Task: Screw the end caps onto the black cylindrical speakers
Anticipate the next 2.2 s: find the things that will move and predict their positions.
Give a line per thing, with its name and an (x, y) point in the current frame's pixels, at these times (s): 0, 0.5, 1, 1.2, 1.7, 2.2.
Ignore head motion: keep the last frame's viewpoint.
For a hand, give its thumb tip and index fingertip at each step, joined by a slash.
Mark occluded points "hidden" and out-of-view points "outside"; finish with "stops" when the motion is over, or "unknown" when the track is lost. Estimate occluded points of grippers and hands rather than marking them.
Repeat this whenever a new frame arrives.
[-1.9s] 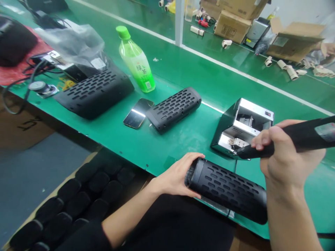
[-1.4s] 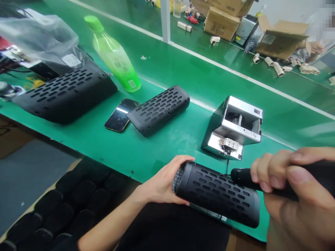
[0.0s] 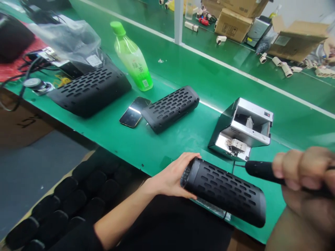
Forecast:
black electric screwdriver: hidden (301, 136) outside outside outside outside

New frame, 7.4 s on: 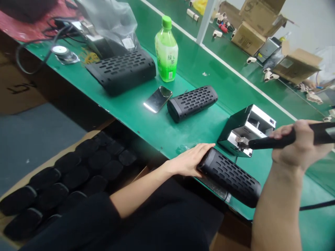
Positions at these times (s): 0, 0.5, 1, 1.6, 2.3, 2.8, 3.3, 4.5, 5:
black electric screwdriver: (298, 137) (298, 171) (296, 228) (286, 224) (287, 227) (302, 224) (321, 221) hidden outside
left hand: (208, 181)/(216, 146) (209, 178)/(214, 141) (210, 180)/(213, 140) (210, 181)/(213, 140) (210, 182)/(213, 141) (210, 183)/(213, 142) (209, 181)/(214, 144) (205, 179)/(211, 141) (207, 181)/(210, 139)

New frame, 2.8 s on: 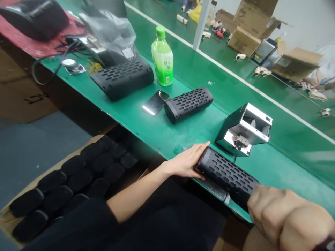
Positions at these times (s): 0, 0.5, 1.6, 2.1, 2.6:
black electric screwdriver: (288, 214) (303, 207) hidden outside outside
black cylindrical slotted speaker: (229, 177) (227, 176) (226, 173) (226, 174) (213, 169)
left hand: (209, 182)/(210, 141) (207, 180)/(211, 143) (203, 179)/(208, 141) (205, 180)/(207, 139) (199, 174)/(201, 138)

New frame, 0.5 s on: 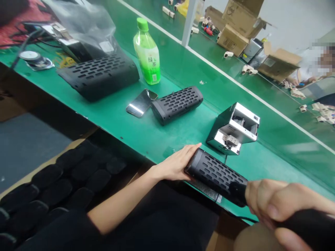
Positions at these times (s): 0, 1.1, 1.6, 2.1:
black electric screwdriver: (288, 216) hidden outside outside
black cylindrical slotted speaker: (217, 176) (217, 173) (216, 174) (204, 169)
left hand: (198, 182)/(201, 143) (194, 180)/(199, 141) (195, 182)/(197, 139) (190, 175)/(191, 138)

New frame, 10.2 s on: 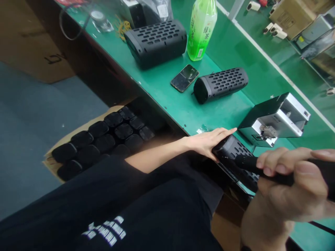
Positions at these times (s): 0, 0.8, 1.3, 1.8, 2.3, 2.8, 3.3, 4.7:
black electric screwdriver: (293, 173) (279, 171) (285, 173) outside outside outside (330, 217) outside
left hand: (224, 165)/(235, 129) (224, 164)/(237, 130) (221, 164)/(236, 133) (218, 167)/(233, 134) (219, 166)/(232, 132) (222, 168)/(233, 131) (221, 167)/(233, 131) (219, 167)/(234, 136)
right hand: (284, 161)/(320, 162) (256, 157)/(267, 161) (254, 166)/(268, 172) outside (328, 116)/(329, 121) unknown

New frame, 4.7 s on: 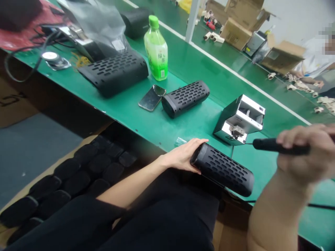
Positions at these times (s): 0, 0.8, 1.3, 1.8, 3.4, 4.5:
black electric screwdriver: (301, 146) (285, 118) (318, 165) (320, 233) outside (279, 130)
left hand: (202, 175)/(209, 141) (204, 176)/(208, 140) (202, 177)/(206, 137) (201, 177)/(204, 137) (202, 177)/(205, 142) (203, 177)/(207, 144)
right hand: (305, 132)/(317, 134) (269, 111)/(273, 114) (318, 149)/(330, 149) (298, 207)/(321, 206) outside (248, 119)/(260, 119)

